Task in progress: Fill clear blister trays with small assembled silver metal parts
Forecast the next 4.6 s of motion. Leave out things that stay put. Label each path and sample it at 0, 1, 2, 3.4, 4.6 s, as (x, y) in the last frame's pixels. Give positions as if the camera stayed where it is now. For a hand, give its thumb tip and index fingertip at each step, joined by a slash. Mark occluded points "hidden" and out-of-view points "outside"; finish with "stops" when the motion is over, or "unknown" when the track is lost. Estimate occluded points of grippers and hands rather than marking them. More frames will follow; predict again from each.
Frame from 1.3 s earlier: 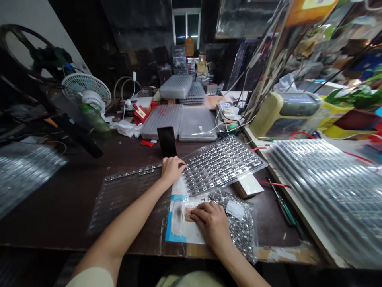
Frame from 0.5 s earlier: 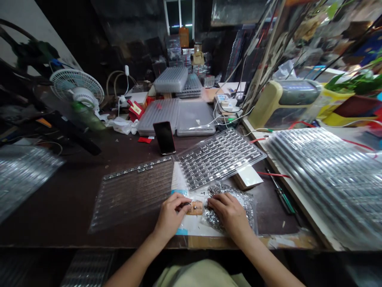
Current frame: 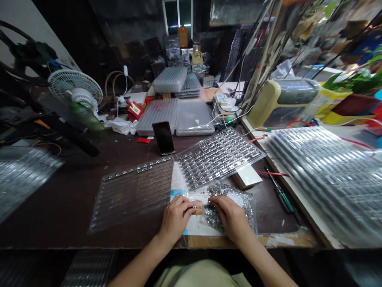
small silver metal part: (195, 207) (188, 201) (202, 207) hidden hidden
small silver metal part: hidden hidden hidden (175, 184) (187, 200)
left hand: (195, 208)/(198, 204) (187, 200)/(190, 198) (200, 206)/(203, 203) (174, 184)/(177, 181) (186, 200)/(189, 199)
right hand: (217, 203)/(209, 202) (212, 207)/(208, 208) (215, 200)/(208, 196) (215, 209)/(209, 205) (195, 206)/(195, 208)

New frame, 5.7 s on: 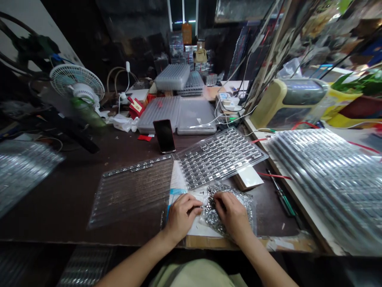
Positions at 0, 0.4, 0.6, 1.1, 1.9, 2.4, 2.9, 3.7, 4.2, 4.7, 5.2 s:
small silver metal part: (201, 206) (202, 208) (201, 206) (154, 163) hidden hidden hidden hidden hidden hidden hidden
small silver metal part: hidden hidden hidden hidden (172, 178) (191, 204) (194, 207) (187, 199) (187, 199) (201, 205) (201, 208)
left hand: (201, 207)/(204, 204) (201, 208)/(204, 206) (195, 201)/(200, 200) (155, 162)/(156, 162) (173, 178)/(176, 174) (190, 204)/(193, 202) (193, 207)/(197, 205) (186, 199)/(189, 198) (186, 199)/(189, 198) (199, 205)/(202, 203) (201, 209)/(204, 208)
right hand: (218, 198)/(213, 198) (218, 199)/(211, 196) (215, 200)/(210, 198) (194, 205)/(192, 206) (216, 209)/(209, 205) (212, 199)/(211, 200) (216, 199)/(209, 198) (194, 206)/(190, 204) (214, 205)/(207, 198) (218, 199)/(214, 198) (219, 199)/(210, 193)

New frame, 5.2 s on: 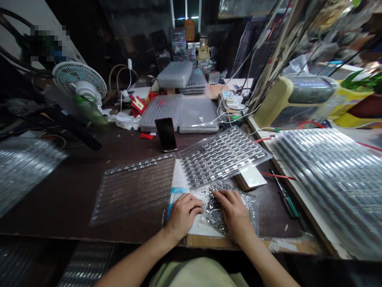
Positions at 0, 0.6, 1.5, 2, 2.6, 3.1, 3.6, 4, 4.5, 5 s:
small silver metal part: (202, 207) (158, 161) hidden hidden hidden hidden hidden hidden hidden hidden
small silver metal part: hidden hidden (180, 193) (194, 205) (195, 206) (187, 199) (188, 199) (189, 199) (199, 200) (203, 206)
left hand: (202, 209)/(205, 207) (160, 159)/(160, 160) (180, 194)/(183, 189) (193, 206)/(196, 203) (195, 207)/(199, 204) (187, 199)/(189, 197) (187, 199)/(190, 198) (187, 199)/(190, 197) (197, 201)/(200, 199) (201, 207)/(205, 205)
right hand: (221, 199)/(212, 193) (194, 206)/(194, 208) (214, 203)/(213, 206) (211, 201)/(210, 198) (215, 201)/(208, 200) (195, 205)/(194, 205) (196, 206)/(194, 206) (197, 206)/(192, 205) (213, 205)/(211, 203) (217, 202)/(213, 201)

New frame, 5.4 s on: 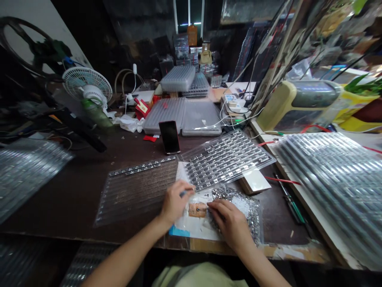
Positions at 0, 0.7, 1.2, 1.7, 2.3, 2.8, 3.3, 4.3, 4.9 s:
small silver metal part: hidden hidden (185, 192) (198, 208) (189, 200) (191, 200) (206, 209) (167, 160) hidden
left hand: (191, 188)/(194, 187) (188, 163)/(187, 164) (184, 191)/(187, 188) (196, 208)/(199, 205) (191, 201)/(193, 200) (191, 200)/(193, 199) (205, 209)/(208, 207) (167, 159)/(167, 159) (181, 159)/(183, 159)
right hand: (213, 207)/(208, 206) (202, 207)/(199, 203) (216, 206)/(215, 206) (219, 203)/(215, 202) (198, 208)/(199, 208) (210, 209)/(207, 205) (218, 205)/(215, 204) (197, 208)/(198, 210) (209, 208)/(206, 201)

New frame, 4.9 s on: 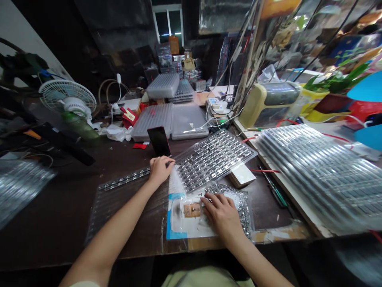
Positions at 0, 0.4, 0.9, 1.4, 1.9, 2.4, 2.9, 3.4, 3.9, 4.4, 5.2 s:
small silver metal part: hidden (175, 164) (191, 207) (192, 210) (184, 202) (185, 201) (200, 208) (200, 210) (188, 195) (176, 179) (163, 164)
left hand: (172, 163)/(174, 163) (174, 164)/(176, 162) (190, 208)/(193, 206) (191, 209)/(196, 206) (184, 202)/(187, 200) (185, 200)/(188, 198) (199, 210)/(202, 207) (198, 210)/(202, 208) (198, 210)/(203, 209) (178, 183)/(180, 180) (162, 164)/(162, 164)
right hand: (203, 206)/(199, 200) (209, 204)/(209, 208) (210, 204)/(205, 204) (207, 203)/(205, 204) (192, 208)/(189, 206) (209, 208)/(207, 210) (210, 201)/(205, 200) (208, 202)/(206, 203) (207, 203)/(205, 204) (209, 203)/(203, 199) (192, 209)/(189, 209)

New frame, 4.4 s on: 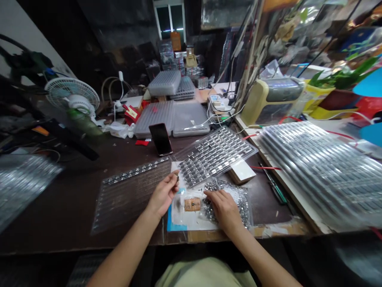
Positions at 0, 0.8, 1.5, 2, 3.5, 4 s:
small silver metal part: (177, 175) (165, 160) hidden hidden hidden hidden
small silver metal part: hidden hidden hidden (179, 199) (187, 199) (191, 196)
left hand: (179, 178)/(182, 176) (164, 160)/(164, 160) (180, 162)/(180, 163) (179, 201)/(180, 198) (186, 198)/(188, 198) (190, 197)/(192, 196)
right hand: (210, 198)/(203, 194) (193, 203)/(189, 204) (212, 197)/(209, 196) (202, 192)/(202, 193) (197, 199)/(194, 196) (206, 195)/(205, 197)

